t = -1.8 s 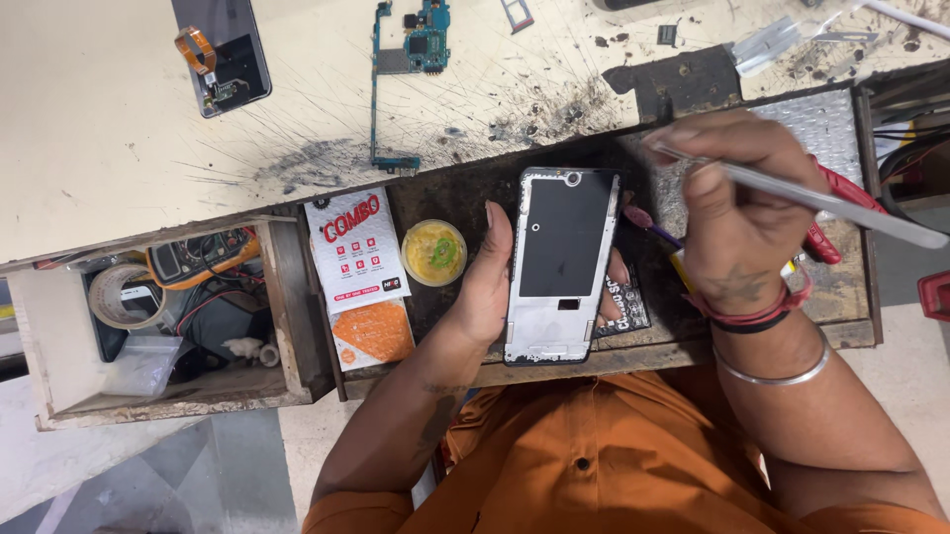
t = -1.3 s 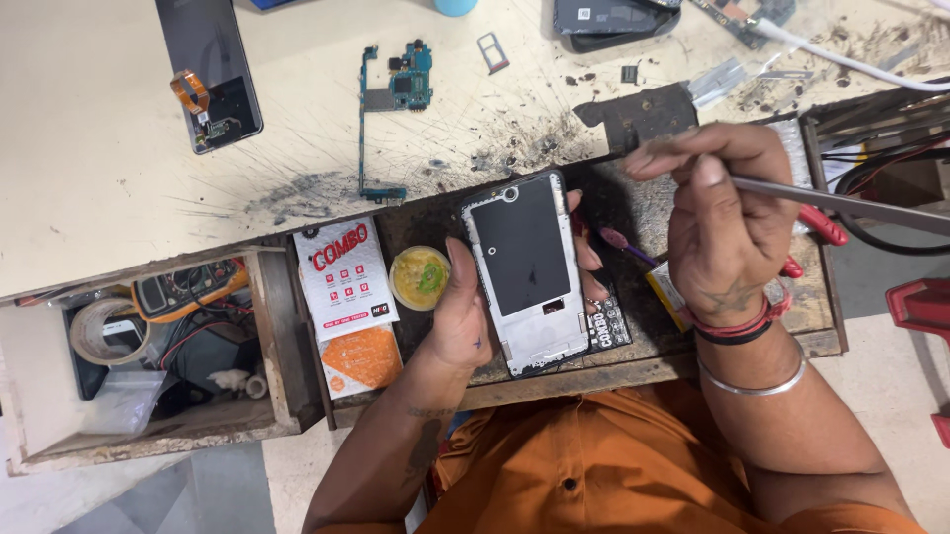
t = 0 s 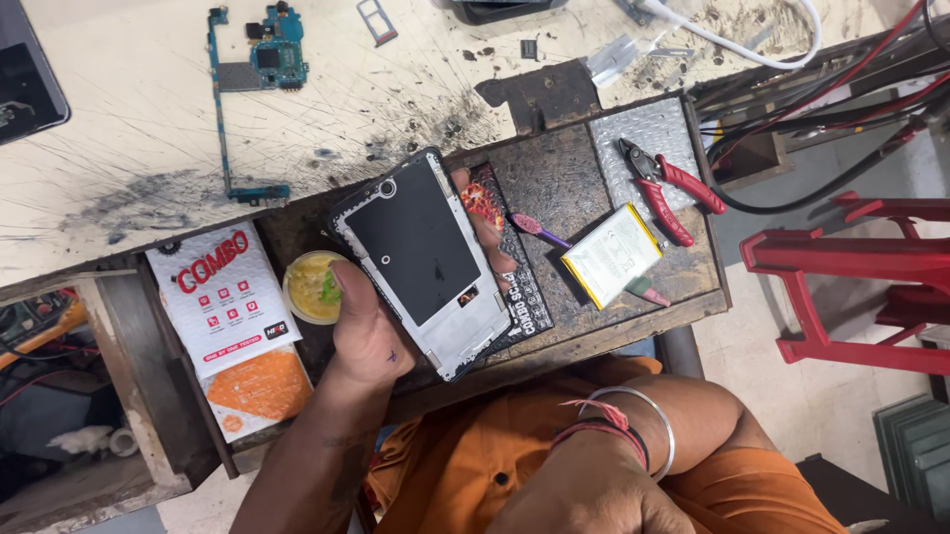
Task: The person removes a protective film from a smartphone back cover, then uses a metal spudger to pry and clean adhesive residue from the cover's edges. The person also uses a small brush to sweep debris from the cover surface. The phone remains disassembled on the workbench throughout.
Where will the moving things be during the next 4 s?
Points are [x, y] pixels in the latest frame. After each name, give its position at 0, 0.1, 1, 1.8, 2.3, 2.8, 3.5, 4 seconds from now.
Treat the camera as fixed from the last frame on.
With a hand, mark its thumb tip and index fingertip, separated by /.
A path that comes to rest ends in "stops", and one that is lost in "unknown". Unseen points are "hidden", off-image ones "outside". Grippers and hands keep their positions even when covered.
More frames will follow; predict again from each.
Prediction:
black and silver phone frame: [423, 267] [420, 266] [420, 283] [354, 260] [360, 268] [370, 271] [386, 274] [390, 275]
metal tweezers-like prying tool: hidden hidden [638, 319] [579, 334] [571, 333] [563, 339] [565, 329] [560, 330]
left hand: [326, 270]/[455, 181] [327, 271]/[455, 178] [349, 341]/[424, 181] [237, 310]/[354, 190] [251, 332]/[366, 201] [275, 346]/[386, 207] [305, 351]/[404, 197] [319, 354]/[414, 197]

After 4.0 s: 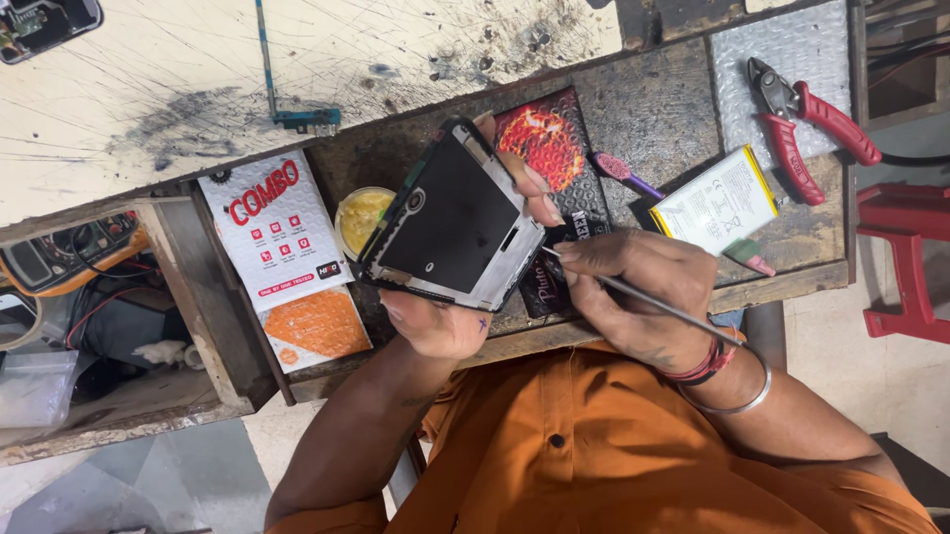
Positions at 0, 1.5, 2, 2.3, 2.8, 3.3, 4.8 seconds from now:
metal tweezers-like prying tool: [641, 297] [624, 318] [616, 330] [616, 330] [614, 331] [612, 330] [606, 335]
left hand: [373, 311]/[483, 128] [384, 321]/[491, 132] [378, 324]/[486, 128] [374, 326]/[482, 125] [374, 328]/[485, 130] [377, 335]/[498, 133] [382, 344]/[511, 137]
right hand: [578, 264]/[581, 257] [558, 293]/[558, 289] [554, 306]/[555, 301] [554, 306]/[556, 300] [556, 307]/[554, 302] [553, 308]/[553, 304] [545, 323]/[544, 315]

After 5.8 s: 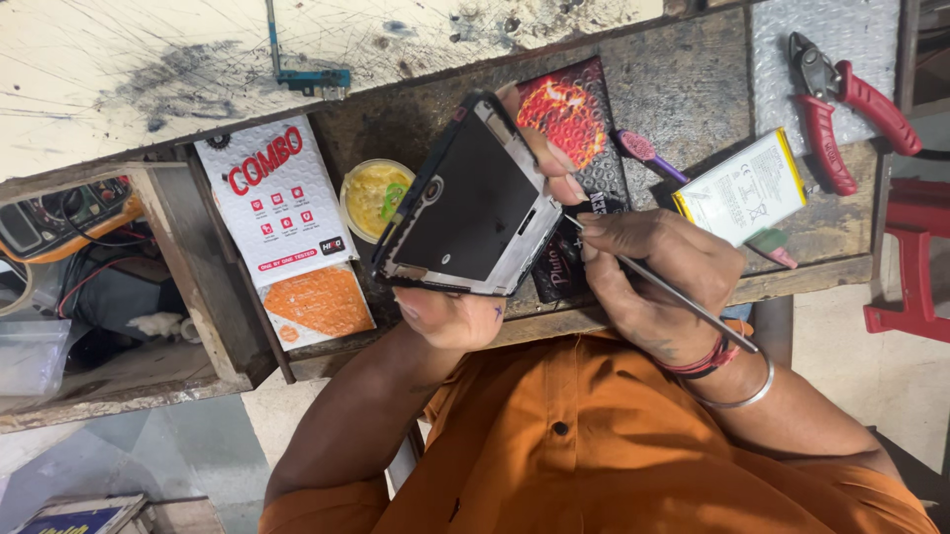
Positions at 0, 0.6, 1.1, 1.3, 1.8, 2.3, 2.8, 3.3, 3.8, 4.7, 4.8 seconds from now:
black and silver phone frame: [469, 203] [453, 183] [445, 167] [447, 167] [475, 180] [489, 182] [501, 186] [513, 185] [561, 204] stops
metal tweezers-like prying tool: [661, 283] [660, 292] [675, 314] [744, 325] [712, 98] [705, 59] stops
purple and pink toothbrush: [701, 196] [701, 196] [701, 196] [701, 196] [701, 196] [701, 196] [715, 216] [800, 286] [675, 313] [701, 275] [670, 338]
black and red screen packet: [572, 177] [572, 177] [572, 177] [572, 177] [572, 177] [572, 177] [591, 198] [534, 162] [494, 137] stops
left hand: [383, 304]/[503, 99] [354, 260]/[479, 96] [327, 208]/[474, 84] [321, 201]/[470, 76] [343, 162]/[512, 73] [371, 153]/[533, 92] [389, 141]/[552, 90] [416, 138]/[568, 100] [470, 135]/[613, 118] [498, 139]/[621, 136] [496, 137]/[616, 137]
right hand: [594, 237]/[600, 233] [595, 240]/[598, 235] [605, 255]/[609, 249] [646, 262]/[663, 256] [730, 127]/[777, 132] [756, 264]/[791, 207] [773, 266]/[795, 218] [832, 306]/[822, 282] [752, 296]/[732, 273] [775, 257]/[734, 235] [758, 297]/[704, 284]

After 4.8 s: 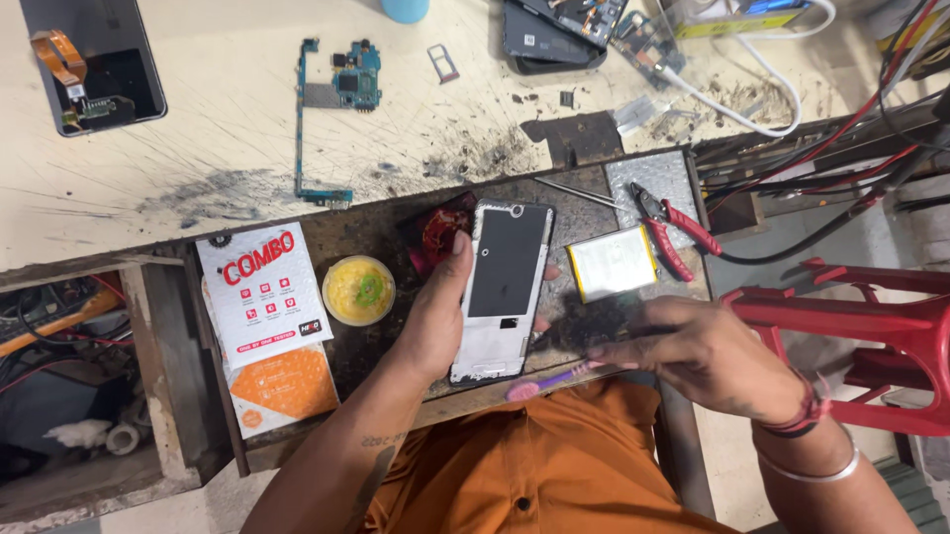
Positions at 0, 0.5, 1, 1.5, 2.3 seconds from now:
black and silver phone frame: [502, 289] [504, 302] [509, 309] [513, 332] [508, 327]
purple and pink toothbrush: [586, 369] [557, 271] [545, 319] [575, 283] [567, 267]
left hand: [453, 237]/[534, 241] [431, 246]/[539, 262] [439, 250]/[546, 282] [463, 262]/[550, 307] [463, 263]/[547, 307]
right hand: [647, 354]/[608, 344] [597, 293]/[576, 270] [609, 308]/[581, 296] [639, 252]/[605, 258] [586, 282]/[576, 267]

